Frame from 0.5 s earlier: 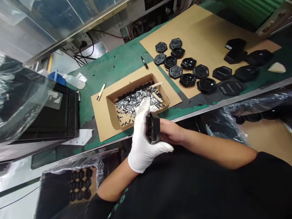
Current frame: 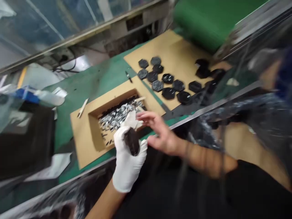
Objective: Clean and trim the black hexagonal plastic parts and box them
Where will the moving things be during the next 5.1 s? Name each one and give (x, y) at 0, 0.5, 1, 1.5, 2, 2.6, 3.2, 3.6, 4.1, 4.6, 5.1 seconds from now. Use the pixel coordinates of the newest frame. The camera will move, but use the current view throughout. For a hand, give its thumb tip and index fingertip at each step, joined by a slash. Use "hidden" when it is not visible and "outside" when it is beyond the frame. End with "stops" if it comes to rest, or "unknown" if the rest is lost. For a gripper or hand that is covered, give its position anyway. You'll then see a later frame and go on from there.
black hexagonal plastic part: (132, 141) (144, 129) (139, 123) (123, 122) (122, 125) (103, 141) (103, 141) (114, 132) (97, 137) (104, 131) (108, 129)
white wiping cloth: (131, 120) (129, 120) (127, 121) (132, 116) (135, 120) (127, 125) stops
cream-handled cutting pliers: (139, 102) (139, 102) (139, 102) (139, 102) (139, 108) (135, 96) (129, 130) (127, 131) (124, 133) (121, 131) (122, 129)
right hand: (141, 141)/(137, 122) (139, 117)/(130, 122) (138, 109)/(129, 114) (149, 97)/(143, 92) (137, 111)/(132, 104) (133, 106)/(127, 91) (127, 144)/(120, 129) unknown

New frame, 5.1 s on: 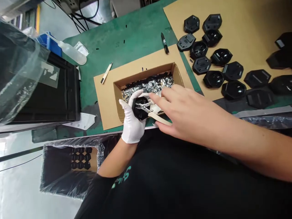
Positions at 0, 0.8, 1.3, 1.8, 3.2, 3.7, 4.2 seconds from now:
black hexagonal plastic part: (141, 108) (134, 105) (125, 107) (124, 115) outside hidden hidden
white wiping cloth: (156, 108) (156, 108) (152, 107) (152, 102) (178, 92) (166, 95) (154, 98)
cream-handled cutting pliers: (153, 111) (165, 97) hidden hidden hidden hidden (168, 95)
left hand: (119, 99)/(143, 91) (112, 91)/(134, 90) (133, 102)/(134, 101) (110, 98)/(127, 103) (201, 87)/(193, 92) unknown
right hand: (156, 120)/(150, 95) (161, 105)/(158, 93) (158, 106)/(156, 105) (159, 91)/(162, 94) outside unknown

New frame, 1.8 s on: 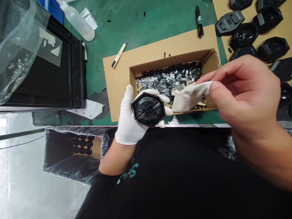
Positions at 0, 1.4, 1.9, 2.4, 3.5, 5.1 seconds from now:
white wiping cloth: (189, 97) (219, 88) (199, 90) (183, 92) (173, 97) (173, 97)
left hand: (130, 85)/(157, 95) (266, 85)/(244, 90) unknown

